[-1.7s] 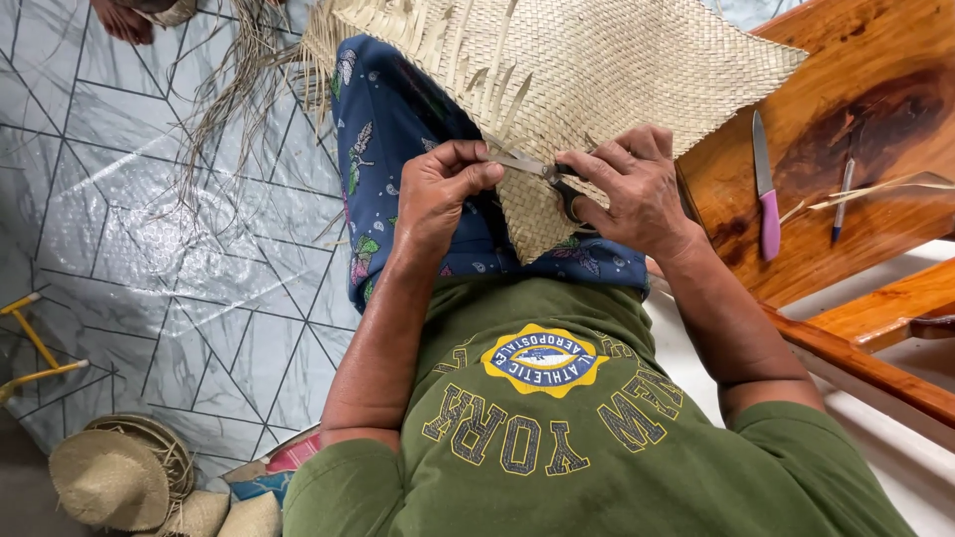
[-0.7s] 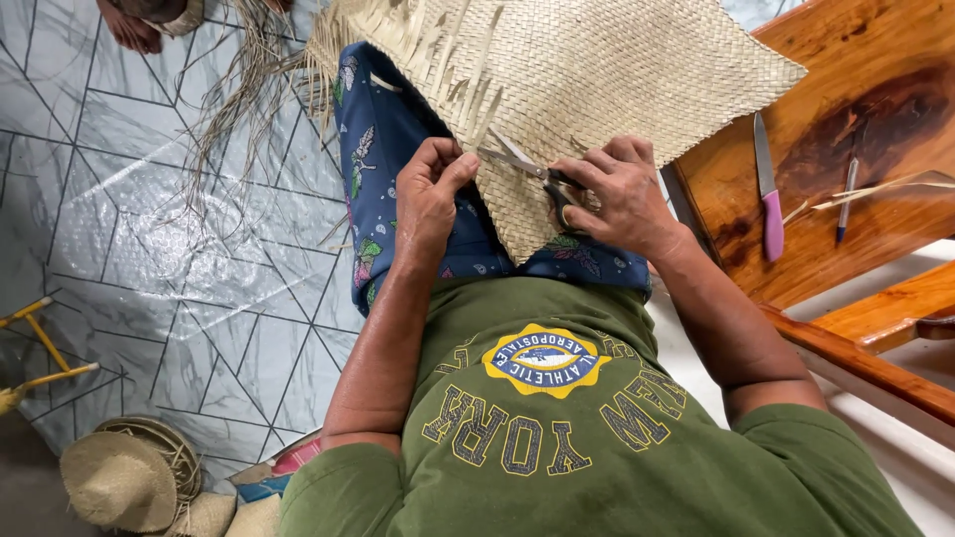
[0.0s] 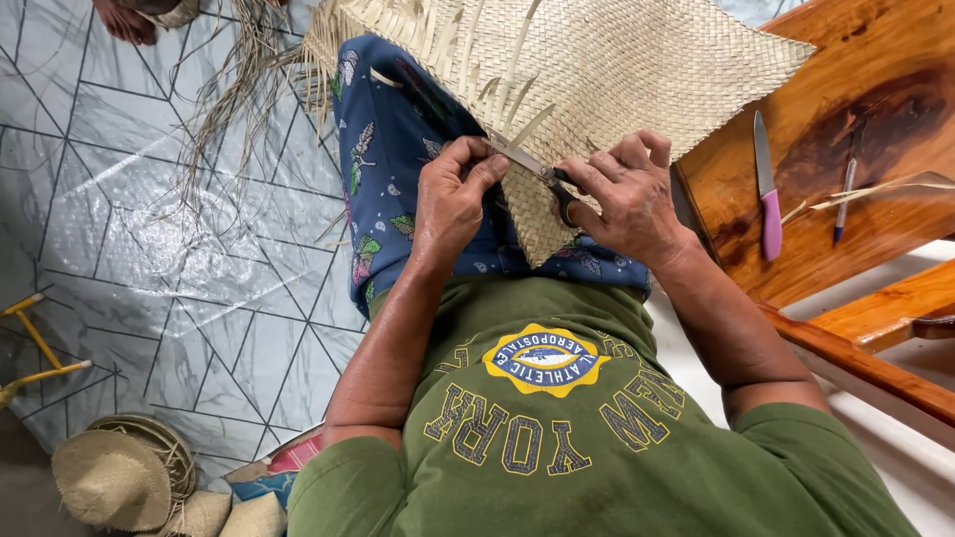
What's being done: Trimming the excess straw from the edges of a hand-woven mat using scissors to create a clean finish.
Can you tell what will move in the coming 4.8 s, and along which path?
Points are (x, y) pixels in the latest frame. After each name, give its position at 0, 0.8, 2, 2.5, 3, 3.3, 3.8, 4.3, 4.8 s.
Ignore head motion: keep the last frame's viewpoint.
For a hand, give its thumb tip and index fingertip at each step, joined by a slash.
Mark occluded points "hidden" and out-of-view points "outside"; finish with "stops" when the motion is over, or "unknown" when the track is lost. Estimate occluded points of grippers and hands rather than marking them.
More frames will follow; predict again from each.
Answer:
woven straw mat: (582, 75) (584, 78) (589, 79) (586, 78) (586, 78) (576, 72) (556, 79) (565, 73) (573, 78)
black-handled scissors: (546, 175) (542, 176) (543, 170) (541, 173) (556, 167) (561, 159) (546, 203) (558, 203) (548, 191)
left hand: (504, 158)/(502, 164) (491, 160)/(481, 165) (500, 158)/(491, 165) (498, 164)/(488, 169) (465, 144)/(461, 149) (444, 130)/(438, 131) (472, 161)/(451, 143) (485, 160)/(460, 129) (484, 162)/(457, 132)
right hand: (559, 193)/(562, 161) (560, 205)/(559, 172) (556, 192)/(559, 160) (554, 195)/(552, 160) (555, 207)/(551, 171) (556, 212)/(557, 174) (563, 248)/(559, 210) (597, 242)/(571, 227) (592, 221)/(565, 214)

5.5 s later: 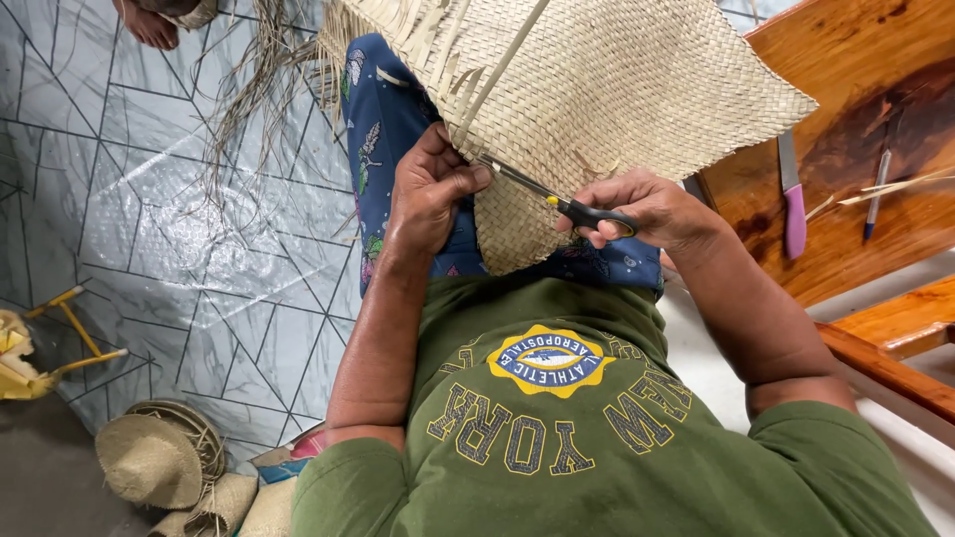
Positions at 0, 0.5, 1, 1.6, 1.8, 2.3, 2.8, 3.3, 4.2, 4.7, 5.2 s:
woven straw mat: (582, 78) (585, 80) (590, 81) (579, 78) (584, 74) (537, 82) (505, 55) (510, 69) (514, 73) stops
black-handled scissors: (554, 200) (551, 199) (552, 199) (573, 182) (575, 174) (659, 159) (640, 162) (640, 167) (636, 169) (626, 166) (625, 175)
left hand: (491, 171)/(468, 144) (490, 172)/(468, 147) (494, 171)/(470, 148) (487, 167)/(467, 131) (500, 172)/(482, 147) (462, 128)/(433, 112) (556, 124)/(481, 142) (565, 144)/(525, 121) (589, 135)/(562, 148) (550, 162)/(537, 136) (553, 159)/(531, 124)
right hand: (607, 231)/(576, 223) (603, 230)/(574, 224) (600, 232)/(576, 227) (577, 232)/(575, 186) (585, 208)/(580, 167) (640, 210)/(661, 152) (646, 209)/(667, 161) (637, 205)/(657, 165) (639, 206)/(654, 166) (636, 201)/(648, 167) (638, 206)/(644, 161)

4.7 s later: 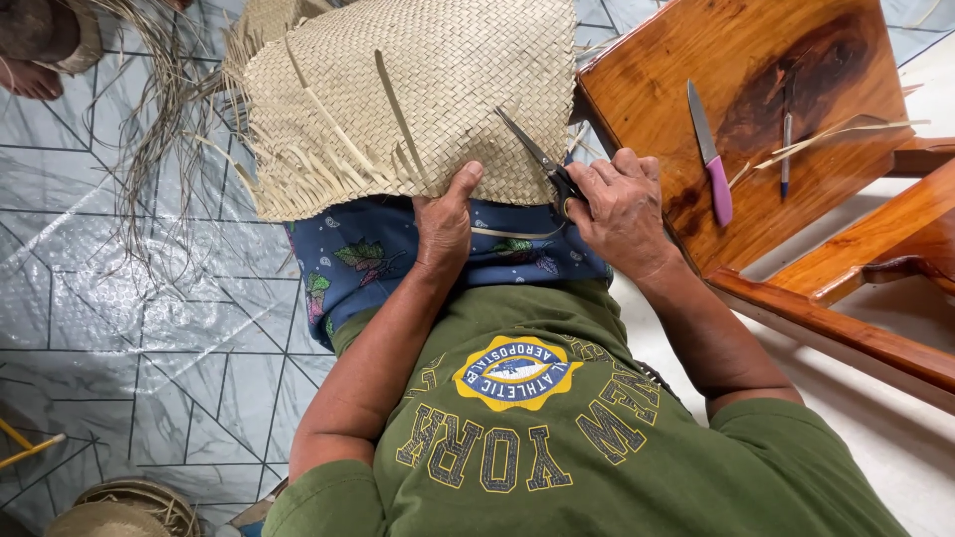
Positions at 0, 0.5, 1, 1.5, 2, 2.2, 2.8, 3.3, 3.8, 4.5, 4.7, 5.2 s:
woven straw mat: (418, 92) (422, 91) (423, 91) (463, 82) (468, 80) (471, 77) (454, 72) (451, 72) (446, 83) (490, 101) (490, 84) (453, 142)
black-handled scissors: (549, 167) (548, 177) (547, 179) (555, 177) (559, 174) (562, 174) (553, 181) (550, 185) (562, 182) (490, 202) (481, 196) (555, 120)
left hand: (473, 173)/(456, 148) (475, 170)/(448, 137) (490, 149)/(453, 148) (457, 179)/(434, 152) (463, 185)/(442, 154) (486, 182)/(463, 153) (512, 162)/(494, 150) (511, 171)/(490, 156) (511, 178)/(483, 155) (438, 239)/(433, 219) (447, 216)/(444, 218) (358, 242)/(354, 224)
right hand: (565, 200)/(569, 166) (566, 206)/(563, 162) (565, 201)/(564, 167) (576, 174)/(566, 153) (583, 178)/(574, 160) (571, 206)/(569, 165) (558, 217)/(577, 181) (556, 225)/(571, 197) (566, 217)/(575, 190) (499, 221)/(499, 184) (492, 221)/(497, 178) (583, 148)/(571, 114)

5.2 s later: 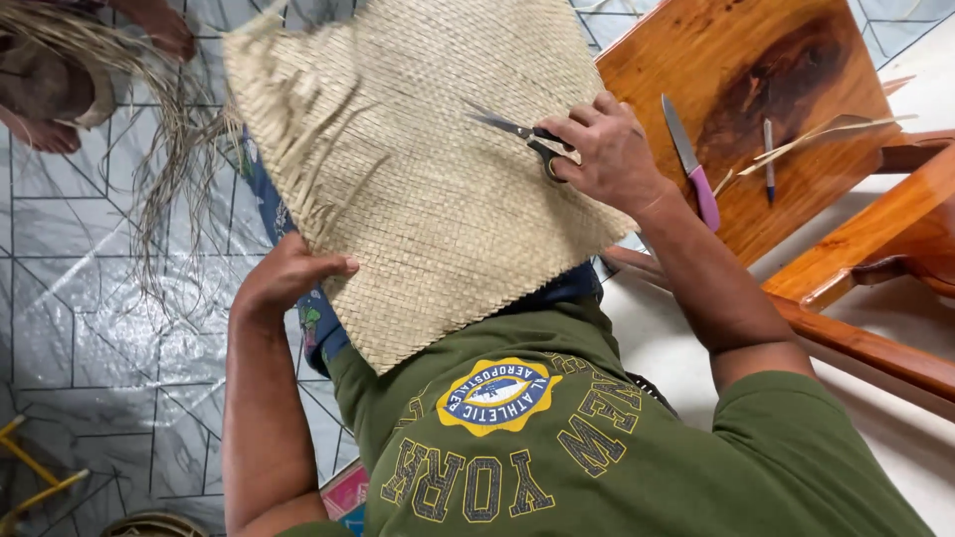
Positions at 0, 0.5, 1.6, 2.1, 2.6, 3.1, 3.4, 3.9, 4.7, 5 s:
woven straw mat: (433, 164) (438, 165) (432, 151) (460, 157) (435, 159) (438, 157) (436, 159) (420, 146) (479, 100) (484, 91)
black-handled scissors: (528, 134) (532, 140) (527, 137) (622, 103) (656, 103) (631, 115) (623, 117) (612, 121) (535, 185) (492, 213)
left hand: (347, 269)/(344, 251) (351, 259)/(332, 258) (346, 260)/(344, 245) (313, 243)/(306, 222) (282, 238)/(266, 217) (266, 252)/(250, 230) (266, 253)/(251, 231) (268, 247)/(252, 230) (434, 212)/(415, 204) (414, 196)/(397, 192)
right hand: (559, 159)/(543, 128) (558, 165)/(548, 127) (552, 136)/(544, 126) (606, 134)/(616, 110) (629, 140)/(645, 114) (613, 156)/(625, 130) (608, 158)/(620, 133) (598, 161)/(611, 137) (539, 223)/(529, 179) (508, 243)/(495, 206)

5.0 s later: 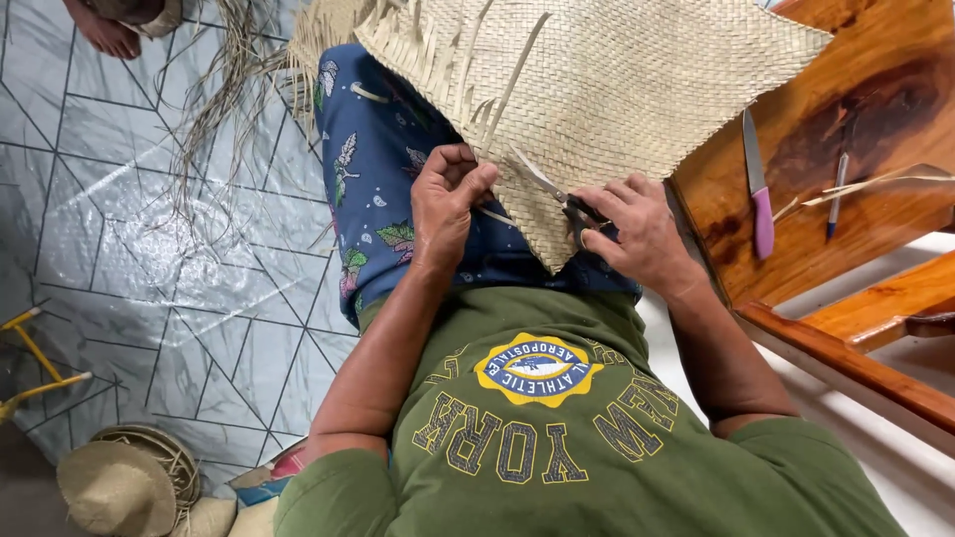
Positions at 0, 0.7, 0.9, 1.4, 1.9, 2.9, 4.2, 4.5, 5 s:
black-handled scissors: (566, 200) (561, 192) (552, 182) (547, 181) (539, 178) (541, 184) (539, 177) (545, 167) (543, 162)
left hand: (494, 166)/(476, 160) (476, 165)/(469, 163) (467, 157)/(470, 161) (467, 159)/(470, 163) (477, 158)/(478, 163) (478, 160)/(472, 162) (477, 157)/(466, 159) (465, 148)/(465, 158) (470, 148)/(470, 157)
right hand: (573, 233)/(571, 193) (572, 223)/(567, 181) (563, 213)/(554, 170) (559, 213)/(552, 171) (558, 198)/(548, 162) (553, 205)/(549, 174) (555, 197)/(548, 170) (564, 191)/(556, 159) (565, 176)/(557, 147)

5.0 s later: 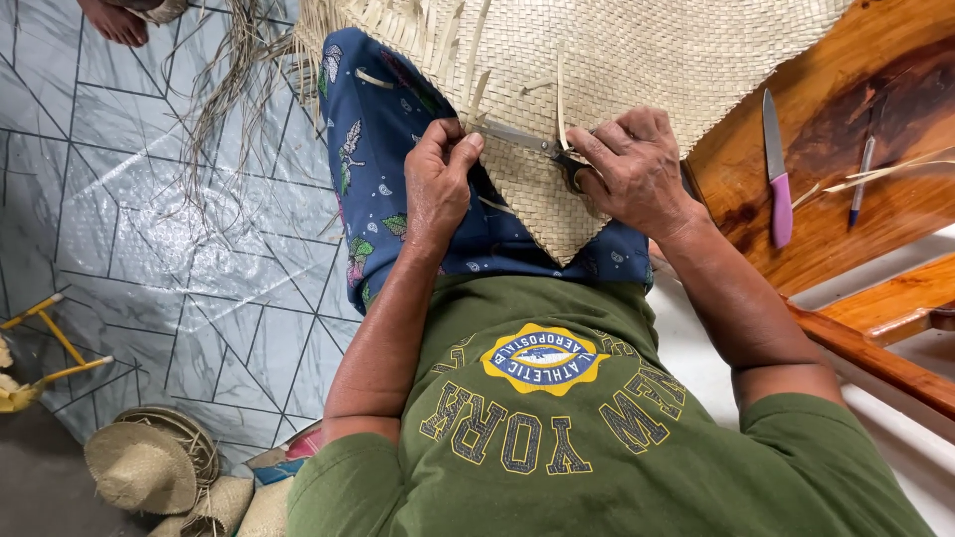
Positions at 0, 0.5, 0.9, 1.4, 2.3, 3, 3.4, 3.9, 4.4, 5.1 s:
woven straw mat: (600, 63) (601, 64) (603, 61) (615, 47) (554, 40) (553, 43) (551, 40) (541, 46) (553, 52) (552, 52)
black-handled scissors: (552, 148) (554, 145) (556, 148) (664, 142) (667, 186) (663, 183) (654, 184) (643, 188) (638, 190) (633, 192)
left hand: (477, 132)/(476, 143) (483, 138)/(480, 139) (485, 135)/(483, 144) (495, 116)/(494, 131) (598, 129)/(595, 146) (591, 131)/(598, 143) (586, 129)/(593, 141) (577, 135)/(579, 151) (581, 137)/(581, 155) (581, 138)/(583, 158)
right hand: (574, 162)/(567, 132) (577, 158)/(568, 131) (578, 167)/(571, 136) (628, 180)/(659, 137) (699, 224)/(709, 185) (687, 223)/(695, 182) (679, 219)/(686, 191) (665, 225)/(674, 202) (644, 232)/(667, 188) (646, 234)/(662, 203)

